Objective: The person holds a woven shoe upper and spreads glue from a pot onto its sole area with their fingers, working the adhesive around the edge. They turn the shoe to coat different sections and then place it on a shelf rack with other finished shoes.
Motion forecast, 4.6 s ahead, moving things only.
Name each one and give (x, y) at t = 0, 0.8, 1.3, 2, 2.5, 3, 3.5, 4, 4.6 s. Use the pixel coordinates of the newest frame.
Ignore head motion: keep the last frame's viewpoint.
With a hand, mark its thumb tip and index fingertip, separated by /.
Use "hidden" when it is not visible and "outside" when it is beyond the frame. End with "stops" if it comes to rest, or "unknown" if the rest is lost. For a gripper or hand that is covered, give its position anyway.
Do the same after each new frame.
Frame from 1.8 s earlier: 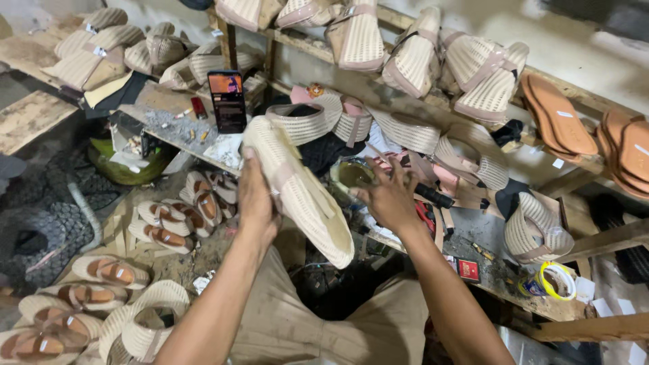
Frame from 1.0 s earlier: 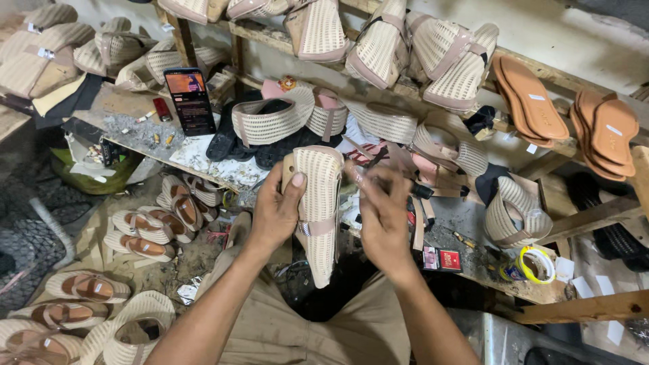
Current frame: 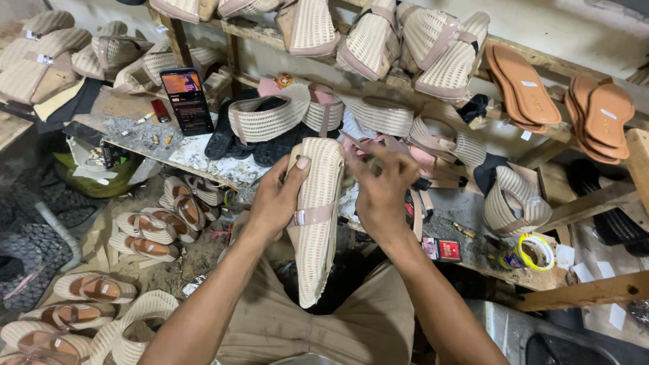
cream woven shoe on a last: (315, 215) (292, 228) (288, 204) (294, 217) (290, 215) (283, 211) (297, 208) (297, 208) (289, 208)
left hand: (304, 164)/(315, 162) (286, 161)/(313, 172) (258, 177)/(280, 172) (283, 188)/(285, 168) (276, 183)/(280, 166) (265, 180)/(267, 167) (283, 179)/(280, 165) (287, 178)/(280, 162) (271, 173)/(293, 173)
right hand: (370, 178)/(345, 157) (346, 177)/(313, 165) (331, 184)/(336, 174) (346, 180)/(324, 161) (336, 191)/(310, 182) (335, 169)/(337, 168) (338, 197)/(314, 177) (334, 206)/(310, 189) (324, 220)/(288, 207)

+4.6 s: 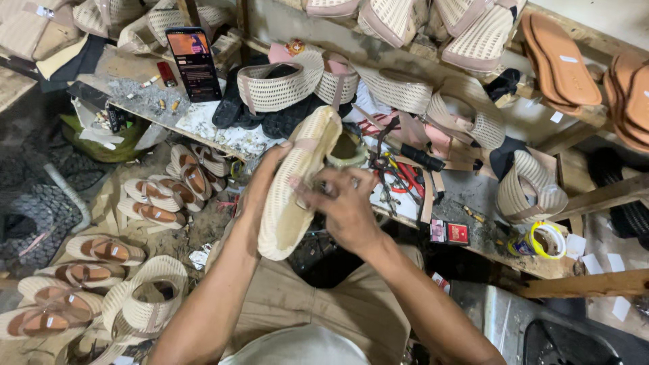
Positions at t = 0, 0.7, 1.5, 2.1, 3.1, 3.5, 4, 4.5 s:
cream woven shoe on a last: (298, 182) (293, 168) (305, 170) (303, 174) (299, 130) (287, 150) (260, 150) (320, 173)
left hand: (281, 145)/(303, 146) (276, 140)/(284, 135) (291, 139)/(293, 127) (289, 141)/(292, 133) (305, 175)/(268, 135) (289, 181)/(275, 151) (281, 184)/(255, 145) (307, 186)/(303, 148)
right hand: (334, 196)/(298, 181) (344, 163)/(333, 146) (352, 173)/(319, 148) (341, 186)/(310, 162) (303, 139)/(357, 70) (322, 108)/(366, 33) (338, 148)/(348, 130) (355, 207)/(340, 158)

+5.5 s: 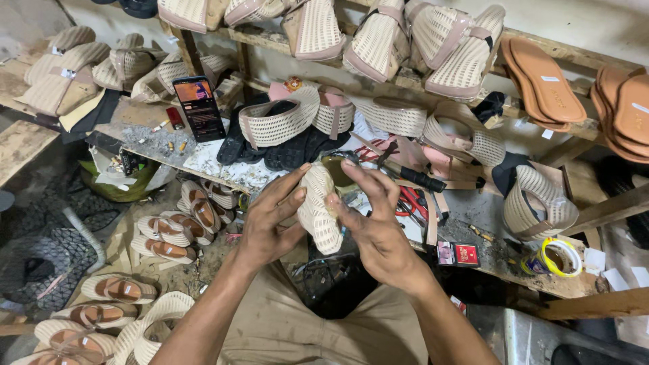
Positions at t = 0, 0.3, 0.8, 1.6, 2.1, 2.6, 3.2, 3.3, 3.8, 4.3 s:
cream woven shoe on a last: (319, 208) (321, 211) (318, 209) (319, 202) (314, 199) (290, 185) (296, 183) (289, 179) (274, 208) (293, 224)
left hand: (312, 218)/(307, 188) (313, 225)/(308, 192) (313, 227)/(302, 189) (313, 232)/(303, 181) (324, 238)/(296, 178) (319, 225)/(288, 172) (305, 215)/(268, 165) (301, 212)/(259, 161) (238, 175)/(267, 172) (283, 182)/(314, 187)
right hand: (358, 223)/(327, 203) (366, 204)/(333, 206) (366, 198)/(335, 213) (347, 203)/(329, 212) (357, 211)/(330, 213) (350, 223)/(318, 195) (336, 225)/(315, 190) (340, 224)/(312, 193) (340, 179)/(347, 166) (363, 188)/(327, 164)

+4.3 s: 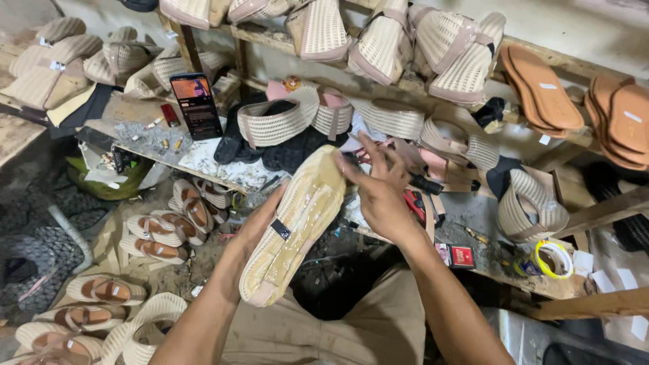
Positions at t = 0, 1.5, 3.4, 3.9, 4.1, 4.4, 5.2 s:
cream woven shoe on a last: (294, 225) (310, 202) hidden hidden hidden hidden outside
cream woven shoe on a last: hidden hidden hidden hidden hidden outside (307, 265)
left hand: (284, 183)/(315, 188) (271, 192)/(297, 171) unknown
right hand: (366, 190)/(331, 166) (339, 249)/(323, 220) (391, 220)/(411, 184) (388, 218)/(405, 187) (386, 220)/(401, 191) (387, 218)/(405, 186) (354, 180)/(388, 159)

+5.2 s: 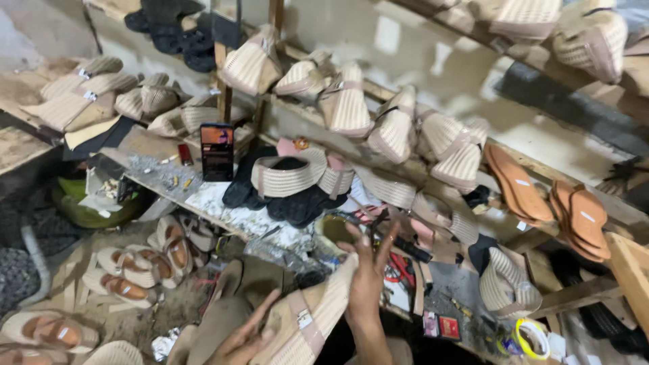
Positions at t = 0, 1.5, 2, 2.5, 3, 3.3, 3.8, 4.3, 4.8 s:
cream woven shoe on a last: (307, 319) (305, 288) (306, 285) (302, 288) (301, 289) (297, 289) (290, 275) (308, 262) (303, 258)
left hand: (269, 319)/(279, 295) (302, 267)/(307, 245) (304, 259)/(307, 240) (302, 264)/(308, 240) (304, 265)/(307, 239) (297, 259)/(307, 247) (277, 249)/(285, 235) (302, 241)/(302, 222) (305, 241)/(298, 215)
right hand: (365, 240)/(393, 225) (355, 280)/(342, 237) (352, 283)/(328, 255) (358, 273)/(325, 260) (354, 283)/(329, 259) (346, 281)/(315, 272) (340, 240)/(346, 233) (344, 286)/(325, 261) (354, 288)/(326, 277)

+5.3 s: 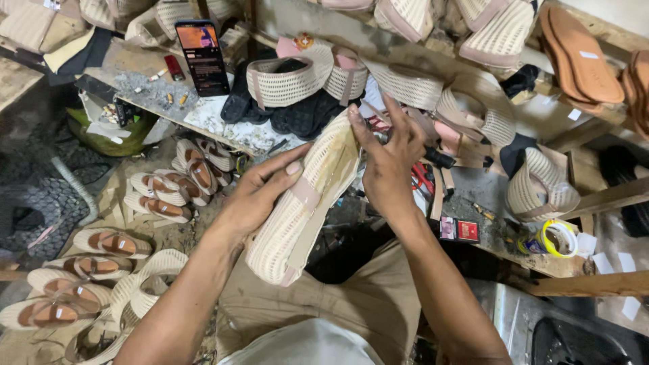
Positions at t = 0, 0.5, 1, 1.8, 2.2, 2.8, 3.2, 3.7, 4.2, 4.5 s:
cream woven shoe on a last: (304, 197) (288, 175) (242, 169) (303, 170) (349, 183) (338, 178) (330, 173) (322, 171) (332, 184) (322, 179)
left hand: (298, 170)/(311, 149) (259, 149)/(283, 139) (232, 187)/(237, 171) (301, 202)/(292, 160) (350, 220)/(345, 178) (345, 220)/(332, 169) (326, 210)/(324, 162) (308, 198)/(312, 154) (333, 220)/(322, 179) (314, 210)/(307, 168)
right hand: (368, 156)/(338, 131) (316, 214)/(298, 189) (302, 163)/(307, 110) (361, 201)/(346, 161) (392, 206)/(369, 159) (388, 197)/(368, 195) (373, 195)/(357, 197) (364, 200)/(352, 204) (394, 171)/(386, 137) (393, 184)/(407, 128)

